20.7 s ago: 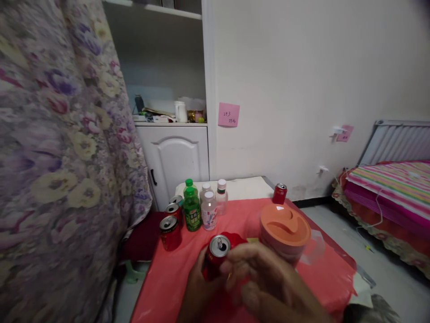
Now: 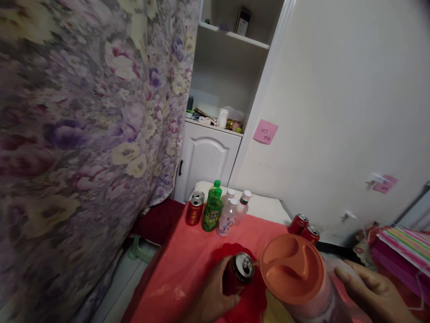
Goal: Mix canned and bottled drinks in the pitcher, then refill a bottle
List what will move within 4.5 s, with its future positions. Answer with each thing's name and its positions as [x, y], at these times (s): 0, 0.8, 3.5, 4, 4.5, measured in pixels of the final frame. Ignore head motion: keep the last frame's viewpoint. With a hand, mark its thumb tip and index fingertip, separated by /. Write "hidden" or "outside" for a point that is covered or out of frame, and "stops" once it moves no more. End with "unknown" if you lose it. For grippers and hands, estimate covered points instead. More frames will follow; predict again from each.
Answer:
clear pitcher with orange lid: [300, 282] [299, 282] [296, 283] [289, 284] [287, 284]
right hand: [332, 270]/[337, 285] [330, 269]/[322, 272] [327, 269]/[326, 277] [318, 271]/[332, 294] [318, 276]/[319, 292]

